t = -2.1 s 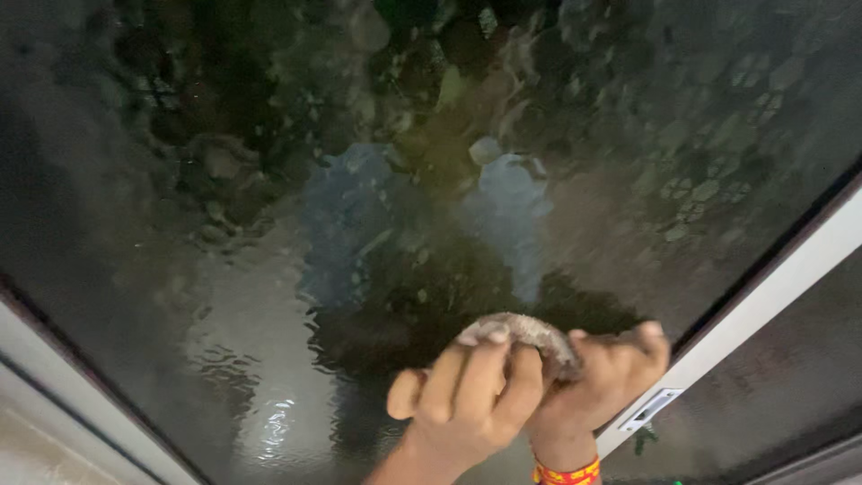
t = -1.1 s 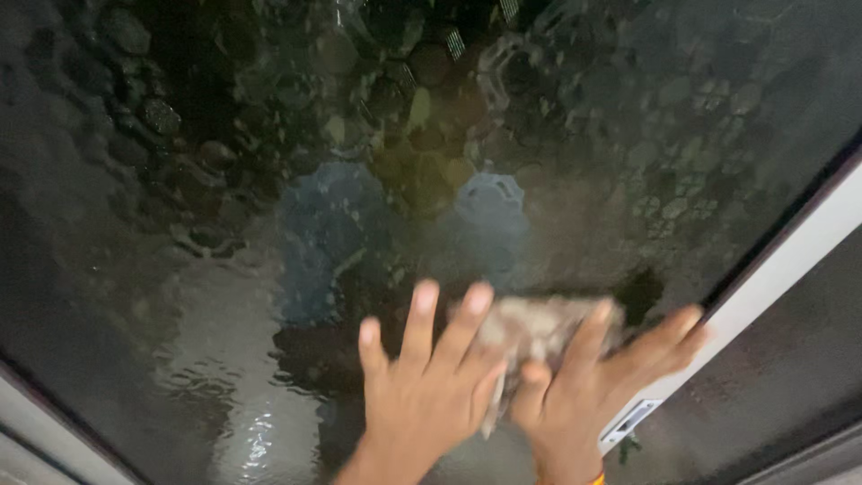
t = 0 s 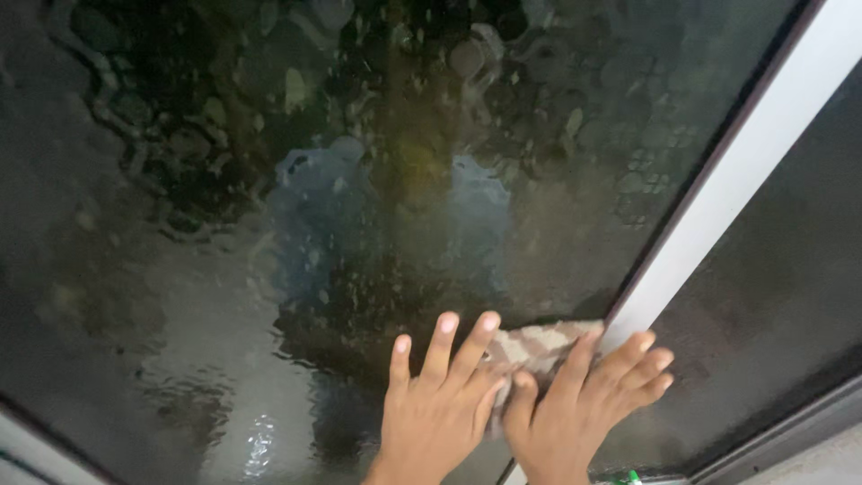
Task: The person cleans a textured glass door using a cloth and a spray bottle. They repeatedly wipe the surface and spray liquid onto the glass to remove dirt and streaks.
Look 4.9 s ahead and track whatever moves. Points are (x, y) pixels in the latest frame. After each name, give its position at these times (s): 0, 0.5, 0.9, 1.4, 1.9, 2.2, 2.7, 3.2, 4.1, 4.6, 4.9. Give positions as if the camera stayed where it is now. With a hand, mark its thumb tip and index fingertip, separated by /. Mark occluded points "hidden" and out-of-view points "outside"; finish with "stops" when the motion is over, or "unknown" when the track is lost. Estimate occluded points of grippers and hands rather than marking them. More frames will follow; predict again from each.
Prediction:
brown and beige checked cloth: (536, 358) (414, 403) (242, 433) (101, 421) (79, 395) (110, 473) (117, 465) (204, 446) (366, 412) (435, 410) (531, 381)
left hand: (502, 376)/(494, 355) (398, 421)/(384, 411) (200, 480)/(201, 444) outside/(15, 473) outside outside outside outside (319, 409)/(311, 357) (347, 395)/(344, 349) (353, 396)/(346, 347)
right hand: (524, 369)/(600, 325) (446, 406)/(455, 368) (285, 454)/(275, 430) (102, 469)/(112, 439) (75, 451)/(55, 412) outside/(76, 441) outside/(85, 440) outside/(81, 478) (323, 441)/(351, 396) (409, 427)/(443, 387) (474, 412)/(536, 380)

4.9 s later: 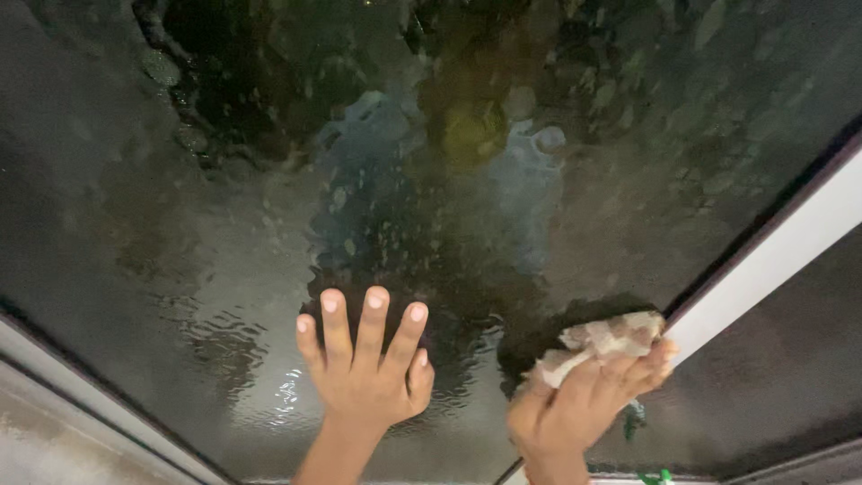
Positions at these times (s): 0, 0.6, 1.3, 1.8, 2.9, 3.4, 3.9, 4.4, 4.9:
brown and beige checked cloth: (595, 352) (511, 336) (542, 365) (514, 371) (585, 380) (460, 395) (282, 396) (121, 406) (264, 383)
left hand: (416, 352)/(416, 305) (419, 354)/(403, 307) (416, 357)/(404, 314) (372, 355)/(396, 313) (462, 378)/(494, 345) (414, 393)/(430, 360) (221, 458)/(238, 410) outside/(99, 441) (244, 471)/(258, 415)
right hand: (533, 378)/(602, 351) (479, 368)/(506, 327) (512, 376)/(515, 351) (465, 393)/(507, 361) (532, 411)/(585, 388) (448, 416)/(452, 378) (264, 420)/(273, 379) (101, 449)/(105, 411) (247, 416)/(268, 379)

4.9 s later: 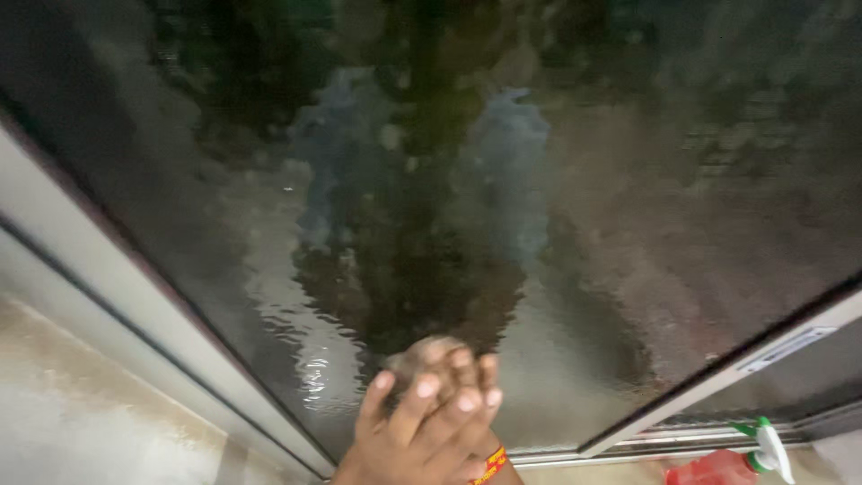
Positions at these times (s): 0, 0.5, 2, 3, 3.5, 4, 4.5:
brown and beige checked cloth: (424, 361) (666, 370) (550, 367) (343, 386) (511, 385) (694, 385) (693, 361)
left hand: (478, 439)/(490, 384) (639, 421)/(640, 351) (495, 371)/(503, 326) outside/(248, 418) outside/(298, 437) (568, 465)/(562, 408) (677, 386)/(693, 336)
right hand: (414, 394)/(428, 357) (599, 373)/(628, 350) (530, 375)/(533, 341) (350, 418)/(343, 386) (332, 434)/(326, 389) (599, 394)/(657, 368) (626, 372)/(677, 337)

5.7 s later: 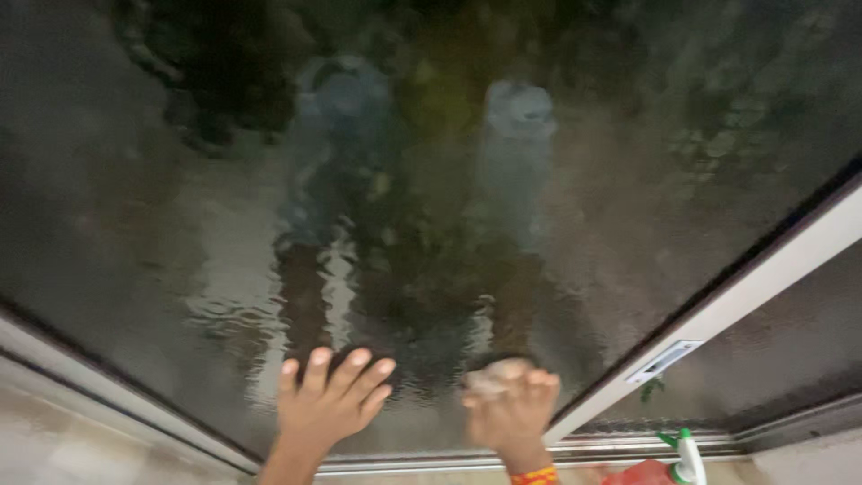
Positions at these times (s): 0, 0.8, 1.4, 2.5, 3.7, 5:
brown and beige checked cloth: (498, 381) (255, 358) (252, 382) (619, 261) outside hidden
left hand: (390, 386)/(392, 357) (215, 417)/(210, 366) (184, 407)/(182, 352) (430, 275)/(421, 198) unknown
right hand: (470, 390)/(476, 372) (251, 381)/(275, 348) (262, 404)/(262, 377) (556, 294)/(622, 208) unknown

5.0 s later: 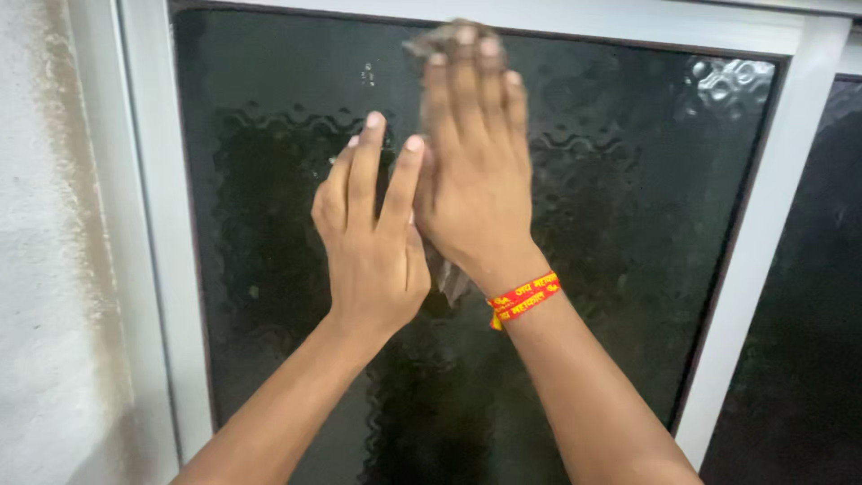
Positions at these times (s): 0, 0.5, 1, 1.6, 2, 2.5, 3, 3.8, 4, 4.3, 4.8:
brown and beige checked cloth: (447, 141) (373, 129) (451, 230) (646, 287) (572, 235) (620, 307) (616, 329) (645, 347) (639, 324) (590, 355) (647, 374)
left hand: (412, 214)/(417, 145) (280, 191)/(245, 101) (405, 211)/(409, 138) (456, 264)/(491, 202) (475, 274)/(485, 207) (481, 287)/(485, 217) (492, 304)/(503, 239) (496, 313)/(512, 252) (495, 314)/(510, 252) (496, 324)/(513, 264) (487, 335)/(504, 275)
right hand: (443, 151)/(464, 72) (350, 131)/(372, 48) (426, 226)/(437, 155) (645, 282)/(655, 230) (540, 235)/(583, 164) (574, 307)/(625, 253) (583, 335)/(623, 277) (618, 336)/(631, 292) (610, 320)/(639, 278) (580, 350)/(586, 314) (629, 362)/(639, 326)

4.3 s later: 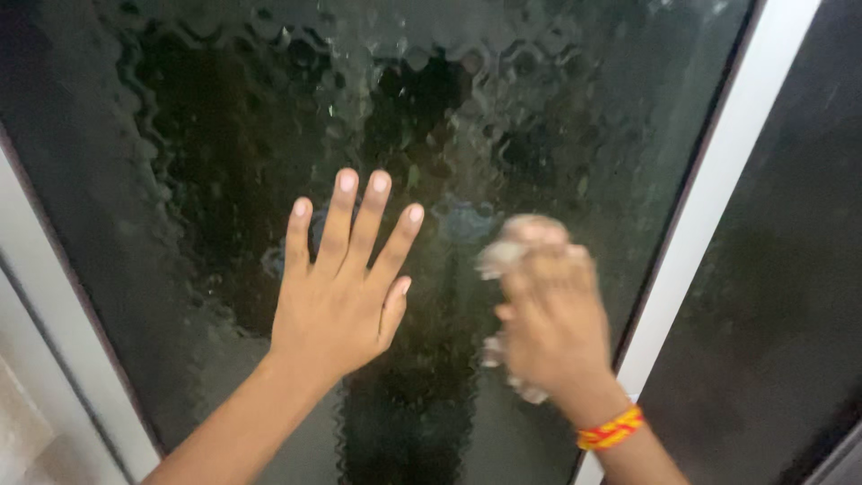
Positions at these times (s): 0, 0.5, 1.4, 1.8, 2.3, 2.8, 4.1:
brown and beige checked cloth: (517, 299) (580, 312) (404, 312) (450, 301) (428, 343) (183, 387) (367, 381)
left hand: (406, 279)/(416, 203) (395, 292)/(407, 219) (288, 345)/(296, 285) (267, 357)/(276, 298) (230, 368)/(232, 312) outside (266, 394)/(285, 349)
right hand: (505, 297)/(513, 251) (560, 300)/(572, 258) (394, 345)/(413, 297) (396, 324)/(455, 253) (388, 345)/(450, 282) (133, 435)/(179, 366) (336, 386)/(380, 347)

